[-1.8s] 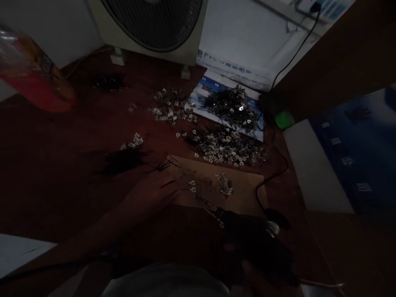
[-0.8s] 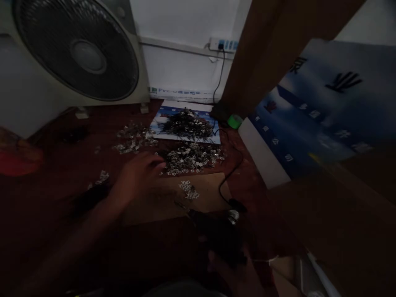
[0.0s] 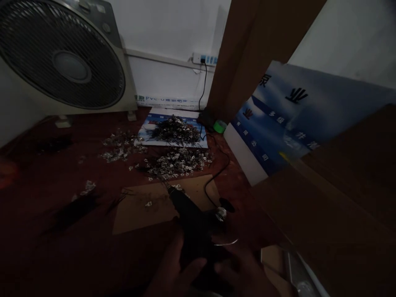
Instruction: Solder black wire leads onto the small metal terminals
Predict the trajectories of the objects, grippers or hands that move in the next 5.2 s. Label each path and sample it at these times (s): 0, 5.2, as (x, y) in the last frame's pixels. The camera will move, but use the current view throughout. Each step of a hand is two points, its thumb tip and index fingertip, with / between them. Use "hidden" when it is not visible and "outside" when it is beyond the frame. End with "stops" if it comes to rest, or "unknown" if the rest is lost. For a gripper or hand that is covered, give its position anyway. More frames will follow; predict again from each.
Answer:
black soldering gun: (195, 227) (169, 229)
left hand: (200, 255)/(192, 225) (182, 257)/(174, 248)

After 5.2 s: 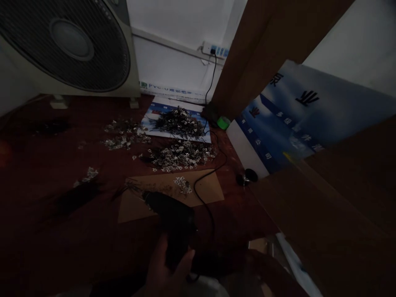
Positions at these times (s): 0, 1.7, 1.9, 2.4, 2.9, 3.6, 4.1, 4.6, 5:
black soldering gun: (175, 219) (192, 223) (190, 221) (195, 216) (210, 203) (206, 214) (208, 217) (210, 216) (206, 215)
black wire lead: hidden hidden hidden hidden hidden hidden (133, 189) (136, 191) (143, 202)
left hand: (190, 244)/(179, 236) (201, 248)/(189, 232) (201, 248)/(192, 233) (203, 246)/(193, 229) (218, 258)/(207, 219) (121, 192)/(122, 195) (128, 196)/(133, 196) (128, 203)/(138, 197) (139, 203)/(140, 205)

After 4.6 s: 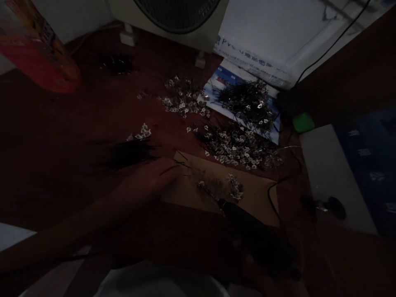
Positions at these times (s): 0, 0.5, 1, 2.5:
black wire lead: (184, 167) (188, 183) (191, 184) (193, 184)
left hand: (174, 177)/(184, 175) (184, 182)/(183, 183) (188, 184)/(186, 184) (191, 183)/(188, 183)

